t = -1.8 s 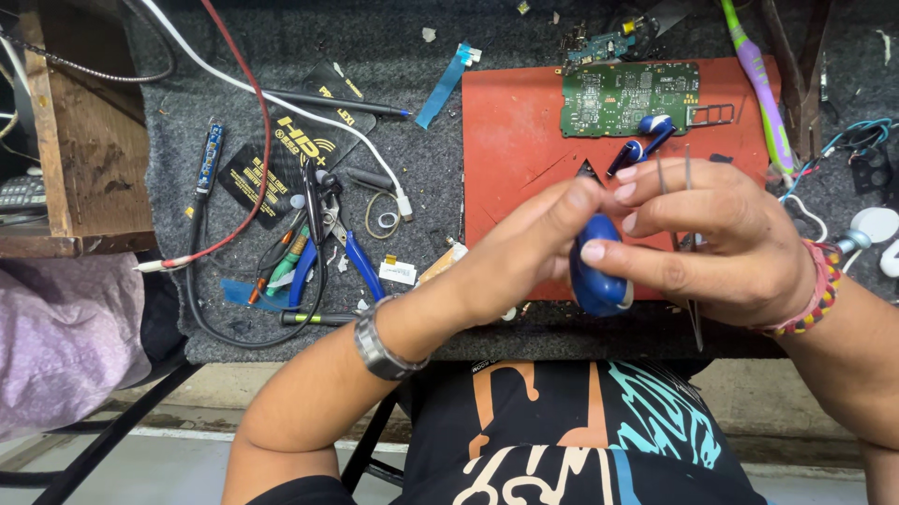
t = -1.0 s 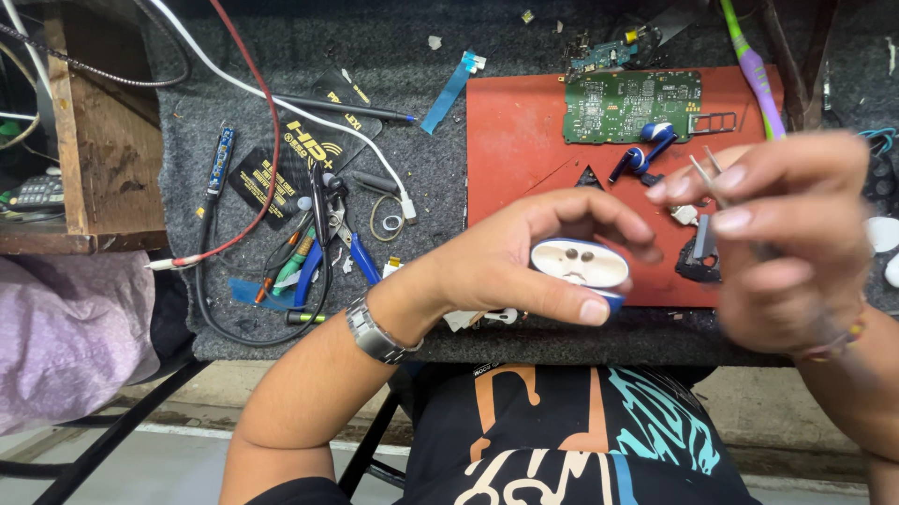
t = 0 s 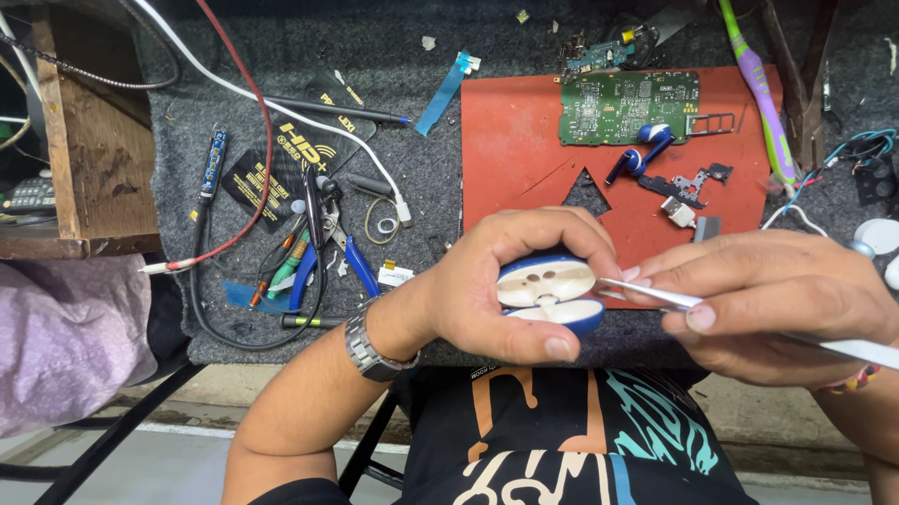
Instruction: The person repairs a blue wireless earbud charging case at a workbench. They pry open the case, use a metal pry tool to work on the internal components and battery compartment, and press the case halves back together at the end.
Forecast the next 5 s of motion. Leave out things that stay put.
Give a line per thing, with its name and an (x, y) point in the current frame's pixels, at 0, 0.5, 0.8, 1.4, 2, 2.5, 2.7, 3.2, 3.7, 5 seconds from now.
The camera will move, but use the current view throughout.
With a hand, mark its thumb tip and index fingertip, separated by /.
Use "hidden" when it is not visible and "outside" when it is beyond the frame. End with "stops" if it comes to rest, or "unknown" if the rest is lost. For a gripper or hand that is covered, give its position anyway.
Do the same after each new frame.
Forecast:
blue earbud charging case: (551, 290) (543, 310) (541, 312) (549, 334) (554, 339) (554, 334) (549, 317) (550, 310) (552, 310) (549, 299)
metal tweezers: (751, 320) (741, 350) (735, 374) (744, 374) (742, 390) (740, 385) (731, 395) (720, 388) (723, 375) (733, 317)
left hand: (566, 352)/(597, 290) (546, 309)/(585, 306) (547, 313)/(581, 310) (554, 341)/(594, 330) (557, 341)/(597, 338) (554, 326)/(597, 332) (553, 311)/(593, 312) (558, 310)/(587, 301) (560, 304)/(591, 299) (545, 267)/(585, 293)
right hand: (672, 324)/(698, 300) (659, 355)/(688, 332) (654, 371)/(646, 350) (663, 384)/(677, 360) (684, 402)/(665, 381) (684, 397)/(679, 373) (654, 376)/(651, 353) (636, 362)/(634, 349) (631, 353)/(630, 337) (624, 332)/(642, 315)

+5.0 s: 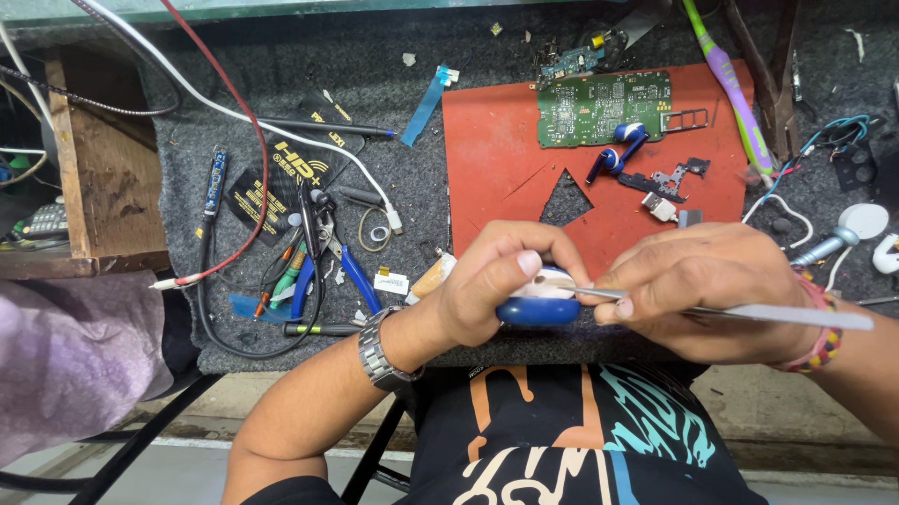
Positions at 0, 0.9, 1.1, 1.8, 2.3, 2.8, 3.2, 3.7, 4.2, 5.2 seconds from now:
blue earbud charging case: (539, 297) (563, 211) (568, 207) (565, 201) (556, 215) (570, 234) (562, 215) (559, 162) (544, 202) (553, 216)
metal tweezers: (716, 306) (695, 173) (697, 172) (711, 170) (677, 245) (698, 232) (715, 175) (734, 128) (710, 207) (705, 230)
left hand: (531, 266)/(576, 290) (568, 229)/(560, 148) (580, 232)/(570, 150) (530, 170)/(573, 156) (525, 163)/(590, 197) (545, 178)/(602, 205) (540, 177)/(577, 164) (570, 207)/(547, 114) (584, 242)/(577, 171) (587, 270)/(586, 189)
right hand: (613, 326)/(627, 308) (610, 217)/(646, 142) (614, 214)/(645, 148) (648, 184)/(665, 148) (611, 248)/(618, 224) (627, 242)/(645, 209) (725, 163)/(717, 144) (722, 121)/(680, 163) (647, 231)/(677, 195) (637, 243)/(640, 215)

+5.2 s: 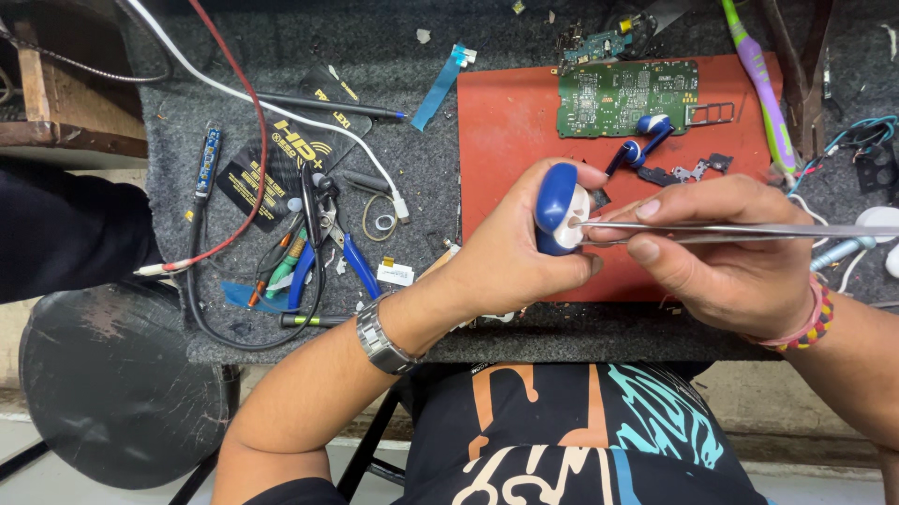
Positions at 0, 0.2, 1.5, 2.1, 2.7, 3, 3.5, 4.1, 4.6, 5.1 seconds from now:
blue earbud charging case: (562, 209) (564, 202) (516, 172) (526, 172) (530, 166) (526, 174) (532, 200) (541, 195) (548, 166) (557, 142)
metal tweezers: (742, 231) (748, 213) (741, 63) (678, 133) (678, 133) (678, 133) (675, 144) (677, 152) (724, 82) (757, 119)
left hand: (595, 265)/(598, 182) (593, 255)/(577, 167) (473, 122)/(539, 136) (496, 140)/(548, 138) (511, 155)/(553, 102) (502, 136)/(562, 133) (478, 124)/(588, 192) (526, 145)/(596, 172) (516, 170)/(566, 125) (530, 134)/(556, 125)
right hand: (650, 240)/(657, 211) (666, 224)/(660, 189) (752, 88)/(792, 57) (719, 253)/(709, 206) (682, 263)/(693, 211) (672, 206)/(701, 179) (712, 175)/(726, 136) (710, 173)/(727, 149) (725, 140)/(742, 121) (737, 109)/(741, 108)

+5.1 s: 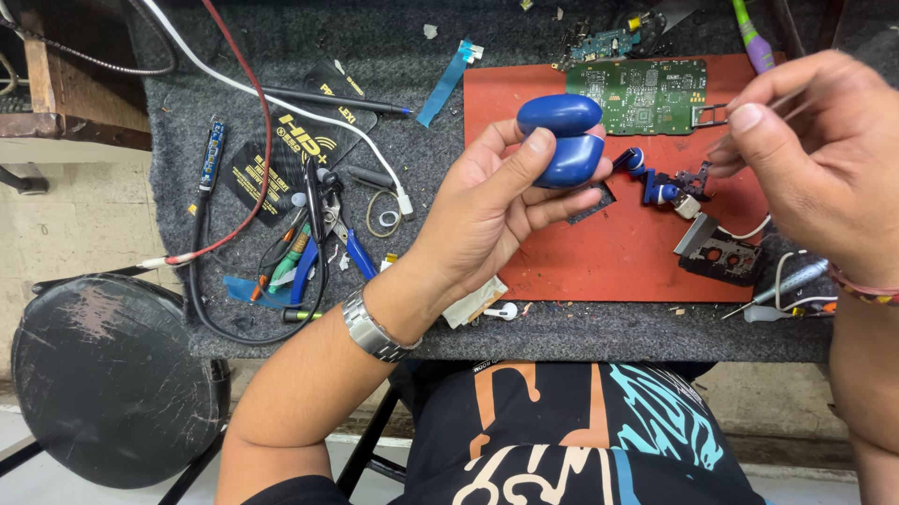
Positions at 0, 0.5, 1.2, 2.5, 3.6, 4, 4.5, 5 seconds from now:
blue earbud charging case: (562, 140) (577, 158) (591, 163) (555, 171) (525, 162) (549, 174) (562, 212) (561, 210)
metal tweezers: (766, 119) (684, 135) (659, 143) (700, 112) (896, 101) (812, 111) (702, 226) (634, 259)
left hand: (535, 133)/(561, 124) (557, 147)/(586, 155) (584, 191)/(595, 171) (575, 182)/(598, 131) (515, 115)/(574, 162) (531, 137)/(587, 173) (555, 183)/(589, 217) (545, 173)/(591, 215)
right hand: (744, 110)/(748, 109) (649, 183)/(639, 157) (623, 203)/(609, 168) (709, 155)/(687, 105) (844, 40)/(857, 23) (791, 89)/(779, 57) (705, 241)/(742, 200) (660, 291)/(684, 280)

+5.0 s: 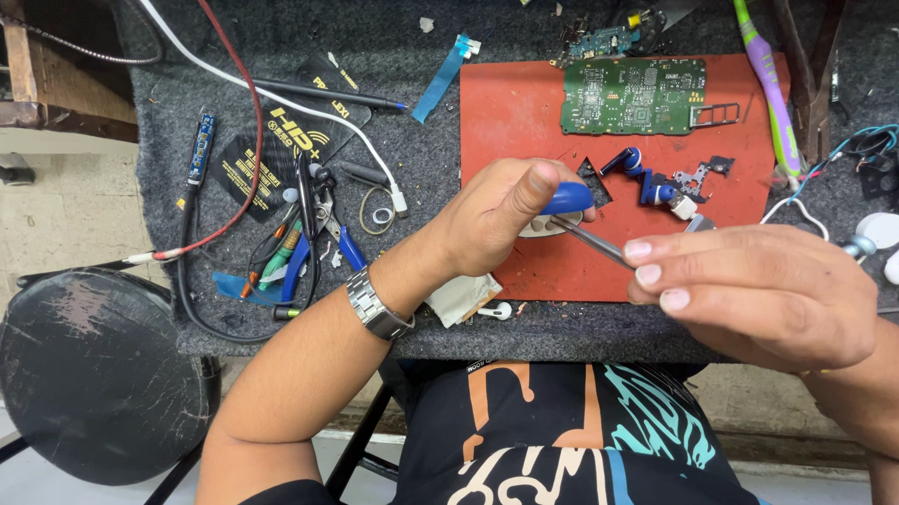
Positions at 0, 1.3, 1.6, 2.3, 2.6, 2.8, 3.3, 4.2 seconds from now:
blue earbud charging case: (556, 209) (566, 200) (569, 199) (618, 158) (630, 143) (622, 152) (618, 152) (555, 184)
metal tweezers: (632, 261) (644, 249) (645, 243) (664, 167) (653, 147) (647, 139) (645, 150) (767, 244)
left hand: (542, 171)/(586, 214) (558, 169)/(573, 214) (559, 172)/(577, 209) (622, 113)/(650, 146) (642, 89)/(668, 136) (653, 91)/(664, 142) (657, 120)/(690, 24) (516, 151)/(595, 181)
right hand: (655, 291)/(679, 282) (603, 241)/(608, 240) (599, 245)/(610, 240) (646, 165)/(666, 169) (636, 137)/(650, 136) (623, 126)/(632, 119) (636, 132)/(638, 108) (771, 233)/(718, 212)

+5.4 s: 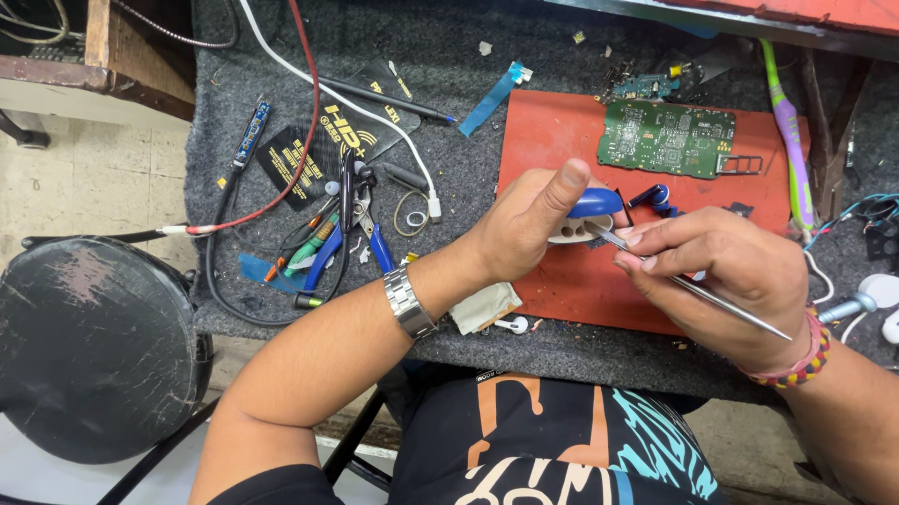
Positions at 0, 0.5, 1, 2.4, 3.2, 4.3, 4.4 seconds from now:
metal tweezers: (688, 283) (672, 294) (691, 292) (672, 301) (681, 300) (680, 284) (674, 287)
right hand: (628, 269)/(655, 264) (616, 267)/(638, 270) (633, 278)/(646, 276) (622, 269)/(626, 266) (624, 273)/(632, 272) (621, 262)/(633, 264) (618, 259)/(629, 263)

